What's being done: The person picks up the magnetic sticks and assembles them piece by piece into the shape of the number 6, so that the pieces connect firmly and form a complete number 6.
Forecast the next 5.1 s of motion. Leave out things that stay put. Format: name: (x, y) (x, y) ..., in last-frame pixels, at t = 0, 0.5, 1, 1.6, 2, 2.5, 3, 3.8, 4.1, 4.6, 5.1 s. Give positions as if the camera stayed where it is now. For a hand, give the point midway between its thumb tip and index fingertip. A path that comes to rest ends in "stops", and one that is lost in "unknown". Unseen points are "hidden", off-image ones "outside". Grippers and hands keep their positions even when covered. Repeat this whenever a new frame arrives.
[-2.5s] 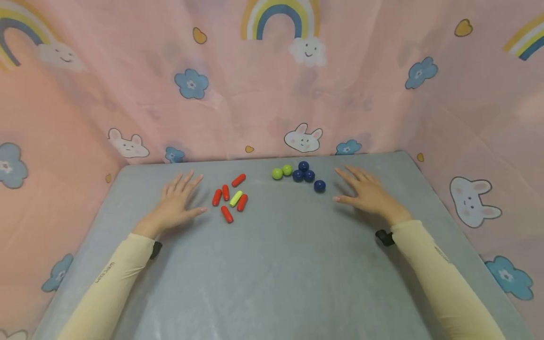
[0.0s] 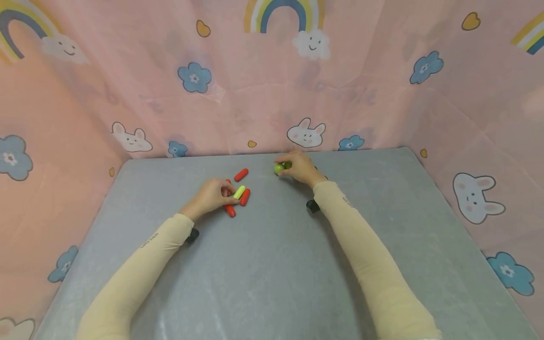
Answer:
lime green magnetic stick: (239, 193) (241, 193) (241, 192) (244, 189) (255, 190) (273, 195) (281, 205) (286, 209) stops
lime green ball: (279, 169) (279, 170) (280, 169) (287, 170) (295, 179) (305, 191) (306, 199) (303, 206) stops
left hand: (246, 198) (246, 199) (244, 197) (247, 194) (258, 194) (274, 198) (282, 206) (286, 211) stops
right hand: (284, 168) (284, 170) (284, 169) (292, 169) (300, 179) (310, 189) (312, 198) (311, 204) stops

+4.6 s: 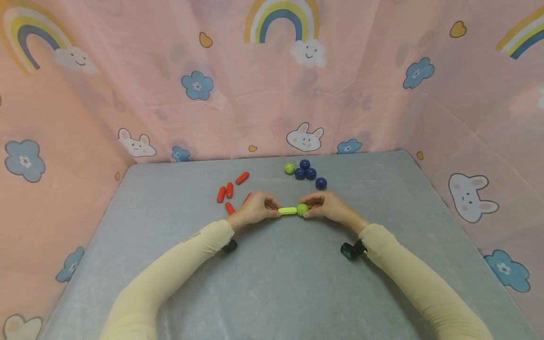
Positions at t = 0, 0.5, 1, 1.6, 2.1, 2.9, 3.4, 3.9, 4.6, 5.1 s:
lime green ball: (289, 168) (289, 168) (289, 168) (289, 168) (289, 168) (289, 168) (289, 167) (287, 166) (282, 178) (268, 200)
left hand: (288, 212) (289, 211) (288, 211) (290, 175) (294, 166) (297, 167) (297, 167) (295, 166) (291, 180) (277, 202)

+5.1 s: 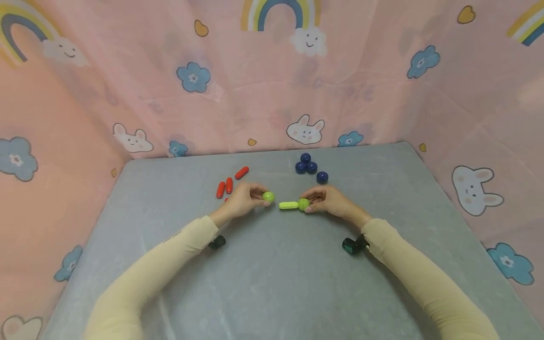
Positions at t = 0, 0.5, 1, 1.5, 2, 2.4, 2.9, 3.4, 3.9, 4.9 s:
lime green ball: (269, 196) (271, 204) stops

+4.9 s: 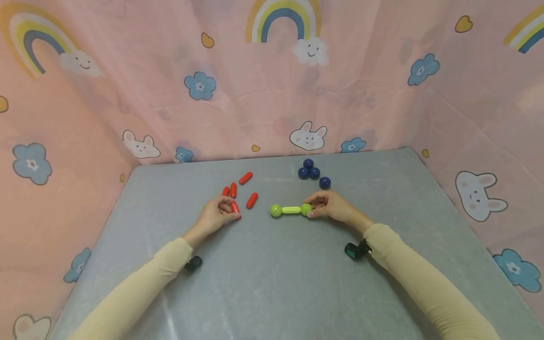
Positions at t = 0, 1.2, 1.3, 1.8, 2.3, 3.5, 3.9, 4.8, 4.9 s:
red magnetic stick: (235, 211) (246, 214) (250, 216) (267, 222) (272, 225) (275, 226) stops
left hand: (245, 208) (256, 209) (259, 211) (275, 217) (280, 221) stops

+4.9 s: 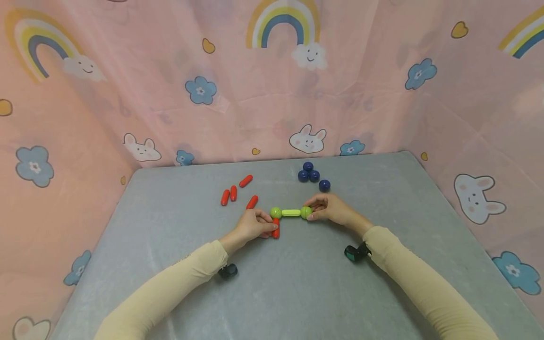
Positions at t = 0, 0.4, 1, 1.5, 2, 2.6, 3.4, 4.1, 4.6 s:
lime green magnetic stick: (291, 213) (291, 213) (290, 213) (291, 213) (291, 213) (292, 211) (295, 209) (290, 200) (288, 196)
lime green ball: (306, 212) (306, 212) (306, 212) (306, 212) (306, 212) (307, 210) (309, 207) (305, 200) (301, 195)
lime green ball: (276, 213) (276, 213) (276, 213) (276, 213) (276, 213) (276, 211) (280, 210) (276, 199) (274, 197)
red magnetic stick: (276, 229) (276, 228) (276, 229) (276, 229) (277, 229) (277, 227) (283, 226) (278, 214) (277, 211)
left hand: (282, 225) (282, 226) (282, 226) (282, 226) (284, 228) (285, 226) (290, 226) (286, 212) (284, 209)
right hand: (312, 212) (312, 212) (312, 211) (312, 211) (312, 211) (313, 210) (315, 206) (312, 199) (308, 193)

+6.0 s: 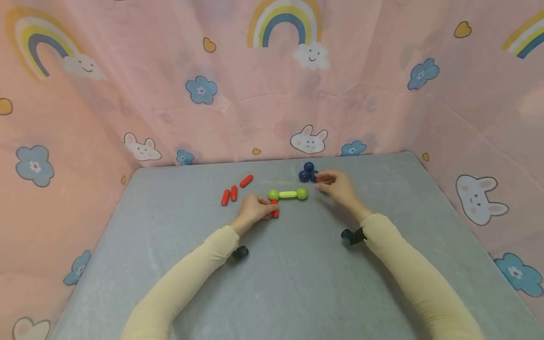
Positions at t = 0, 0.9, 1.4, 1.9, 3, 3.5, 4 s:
dark blue ball: hidden (325, 188) (321, 193) (292, 220) (277, 222) stops
right hand: (323, 181) (333, 185) (328, 194) (301, 218) (285, 221) stops

